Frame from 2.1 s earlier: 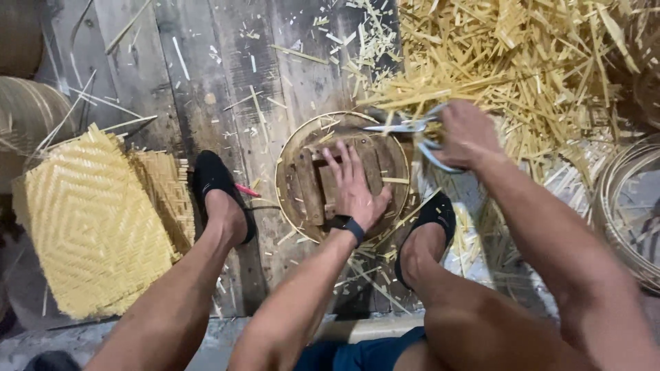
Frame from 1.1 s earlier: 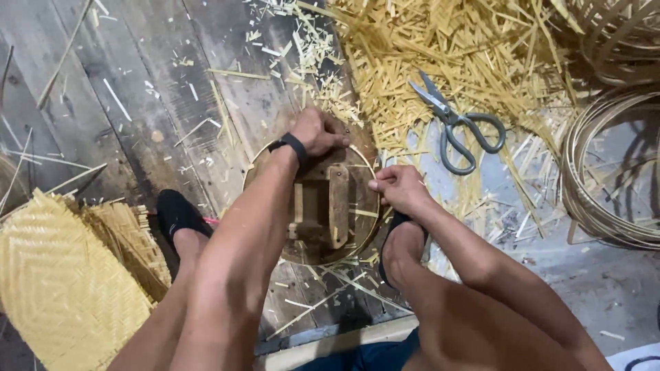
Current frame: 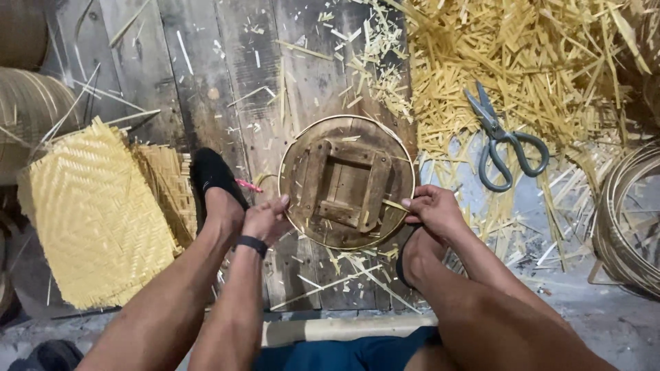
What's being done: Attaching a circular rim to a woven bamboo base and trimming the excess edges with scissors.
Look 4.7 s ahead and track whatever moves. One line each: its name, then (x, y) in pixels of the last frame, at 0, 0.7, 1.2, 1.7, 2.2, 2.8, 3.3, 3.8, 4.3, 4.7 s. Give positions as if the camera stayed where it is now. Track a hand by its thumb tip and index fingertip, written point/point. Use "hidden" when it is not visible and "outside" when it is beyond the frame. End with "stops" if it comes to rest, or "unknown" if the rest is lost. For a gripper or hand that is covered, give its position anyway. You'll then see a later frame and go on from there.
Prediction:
round wooden mold: (346, 183) (357, 158) (351, 154) (427, 167) (442, 213) (364, 152) (345, 146) hidden hidden hidden
round woven bamboo tray: (346, 183) (356, 160) (348, 159) (336, 109) (306, 98) hidden hidden hidden hidden hidden
woven bamboo mat: (98, 214) (98, 214) (98, 214) (98, 214) (98, 214) (91, 221) outside hidden hidden hidden
woven bamboo mat: hidden hidden hidden hidden hidden hidden hidden (326, 133) (328, 132) (320, 121)
left hand: (286, 195)/(286, 200) (338, 220)/(330, 224) (313, 196)/(301, 197) (289, 160)/(275, 136) (306, 153)/(312, 148) (173, 201)/(124, 206) (38, 180)/(29, 163) (326, 227)/(336, 213) (258, 161)/(243, 159) (237, 162)/(222, 156)
right hand: (405, 202)/(409, 196) (416, 179)/(425, 180) (369, 159)/(373, 144) (474, 158)/(444, 144) (478, 162)/(443, 152) (438, 156)/(406, 155) (407, 178)/(406, 190) (437, 148)/(425, 149) (422, 174)/(424, 179) (421, 174)/(421, 182)

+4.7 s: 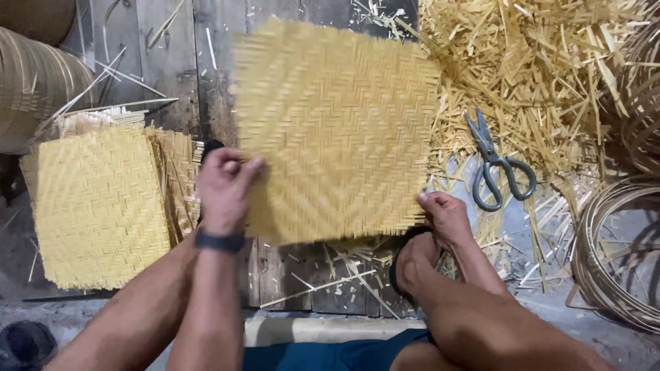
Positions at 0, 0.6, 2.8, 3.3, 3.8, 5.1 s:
woven bamboo mat: (335, 134) (124, 188) hidden (128, 175) stops
bamboo rim hoop: hidden hidden outside outside (419, 84) (353, 142)
left hand: (255, 160)/(240, 153) (227, 152)/(218, 148) (276, 151)/(241, 140) (518, 153)/(570, 72) (262, 107)/(280, 81) (290, 156)/(287, 148)
right hand: (421, 195)/(420, 203) (441, 193)/(456, 182) outside unknown

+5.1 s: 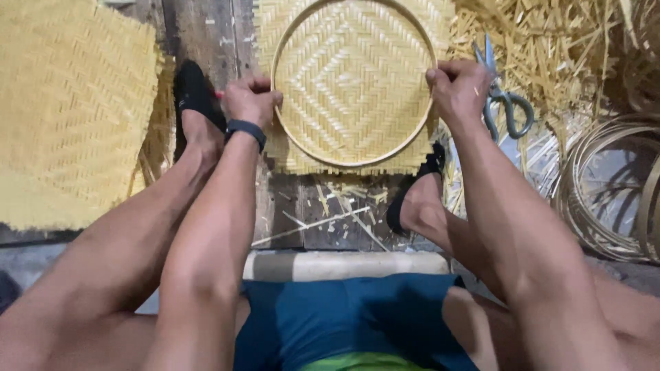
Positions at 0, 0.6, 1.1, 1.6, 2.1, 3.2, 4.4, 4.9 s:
woven bamboo mat: (353, 80) (353, 80) (353, 80) (349, 77) (356, 79) (348, 105) (352, 83) (343, 104)
bamboo rim hoop: (354, 80) (355, 82) (354, 85) (352, 82) (355, 85) (346, 110) (351, 86) (342, 106)
left hand: (277, 95)/(273, 84) (277, 94)/(272, 92) (274, 91)/(268, 87) (346, 3)/(334, 0) outside (347, 4)/(337, 18) (257, 57)/(258, 67) (257, 74)/(277, 84)
right hand: (435, 70)/(439, 65) (434, 74)/(440, 74) (433, 74)/(438, 77) (314, 167)/(326, 108) (319, 164)/(326, 116) (420, 28)/(412, 46) (549, 87)/(562, 104) (426, 81)/(407, 91)

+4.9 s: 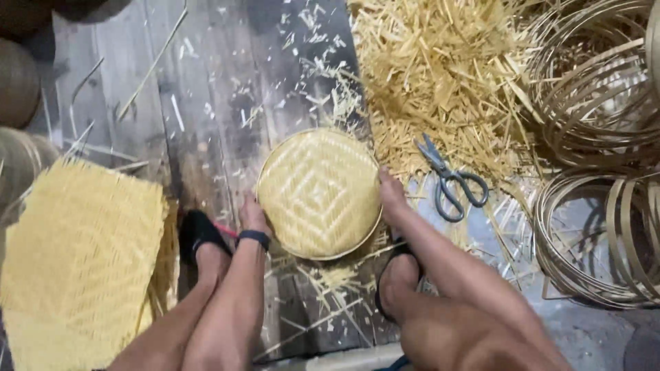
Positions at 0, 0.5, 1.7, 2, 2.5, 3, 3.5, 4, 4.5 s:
grey metal scissors: (448, 177) (448, 177) (403, 176) (405, 163) (392, 152) (402, 164) (405, 163) (410, 162) (405, 164)
round wooden mold: hidden (332, 181) (329, 180) (330, 182) (335, 184) (331, 190) (329, 191) (333, 186) (334, 195)
woven bamboo mat: (320, 193) (328, 177) (331, 178) (332, 179) (337, 185) (331, 191) (329, 190) (333, 187) (335, 195)
bamboo rim hoop: (320, 195) (332, 181) (329, 180) (330, 182) (335, 184) (331, 190) (329, 191) (333, 187) (335, 195)
left hand: (247, 182)/(265, 187) (242, 165)/(267, 161) (365, 195)/(349, 159) (364, 199)/(350, 160) (361, 214)/(361, 171) (349, 226)/(361, 183) (365, 209)/(338, 174) (358, 224)/(345, 181) (344, 240)/(351, 194)
right hand: (383, 163)/(373, 173) (404, 154)/(383, 162) (402, 191)/(419, 183) (402, 176)/(417, 163) (401, 171)/(416, 158) (409, 174)/(414, 158) (403, 176)/(416, 159) (418, 173)/(430, 166) (403, 171)/(420, 159)

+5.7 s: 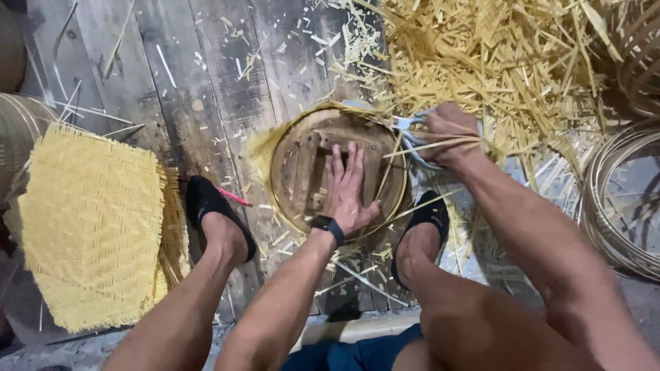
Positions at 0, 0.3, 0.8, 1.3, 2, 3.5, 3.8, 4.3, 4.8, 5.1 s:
grey metal scissors: (402, 125) (405, 133) (403, 127) (405, 127) (430, 134) (449, 121) (481, 130) (480, 136) stops
round wooden mold: (338, 171) (344, 180) (339, 173) (341, 169) (346, 180) (344, 182) (354, 187) (349, 189) (343, 192) (344, 194)
woven bamboo mat: (338, 171) (344, 180) (339, 171) (341, 166) (346, 180) (344, 182) (354, 187) (349, 189) (343, 192) (344, 194)
bamboo rim hoop: (338, 172) (344, 181) (339, 174) (342, 170) (346, 181) (344, 183) (354, 188) (349, 190) (343, 192) (344, 194)
left hand: (373, 208)/(359, 151) (368, 221)/(374, 164) (392, 181)/(348, 154) (384, 207)/(357, 162) (357, 239)/(369, 188) (344, 227)/(355, 207) (362, 119)/(355, 115) (377, 123)/(364, 124) (287, 160)/(283, 159) (287, 219)/(285, 225)
right hand: (418, 141)/(436, 133) (421, 140)/(435, 122) (418, 150)/(441, 119) (421, 144)/(437, 123) (432, 149)/(449, 129) (443, 127)/(457, 115) (452, 164)/(466, 154) (406, 174)/(412, 179) (404, 205)/(415, 193) (401, 216)/(414, 201)

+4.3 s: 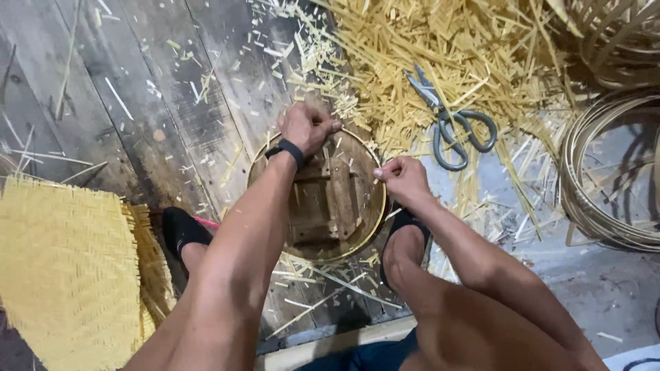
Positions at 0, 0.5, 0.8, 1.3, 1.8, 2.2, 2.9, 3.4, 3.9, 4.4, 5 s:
round wooden mold: (318, 194) (315, 196) (317, 199) (314, 175) (314, 175) (311, 196) (347, 176) (349, 173) hidden hidden (261, 186)
woven bamboo mat: (318, 194) (315, 197) (316, 199) (312, 176) (312, 178) (265, 182) hidden hidden hidden hidden hidden
woven bamboo mat: (67, 270) (67, 270) (67, 270) (67, 270) (67, 270) (67, 270) (67, 270) outside (285, 178) (298, 170) (307, 186)
bamboo rim hoop: (318, 195) (315, 197) (316, 199) (312, 176) (312, 178) (267, 179) hidden hidden hidden hidden hidden
left hand: (337, 124)/(326, 126) (257, 171)/(254, 171) (266, 230)/(265, 236) (305, 237)/(304, 239) (267, 212)/(270, 215) (235, 225)/(243, 223) (206, 177)/(156, 161) (30, 284)/(40, 281) (299, 258)/(304, 235) (237, 202)/(230, 206) (286, 253)/(282, 251)
right hand: (375, 171)/(383, 174) (376, 202)/(387, 189) (375, 213)/(386, 197) (376, 199)/(381, 194) (339, 188)/(346, 162) (328, 196)/(328, 181) (390, 177)/(362, 163) (416, 153)/(387, 147) (371, 165)/(370, 168) (327, 186)/(336, 155) (293, 219)/(287, 191)

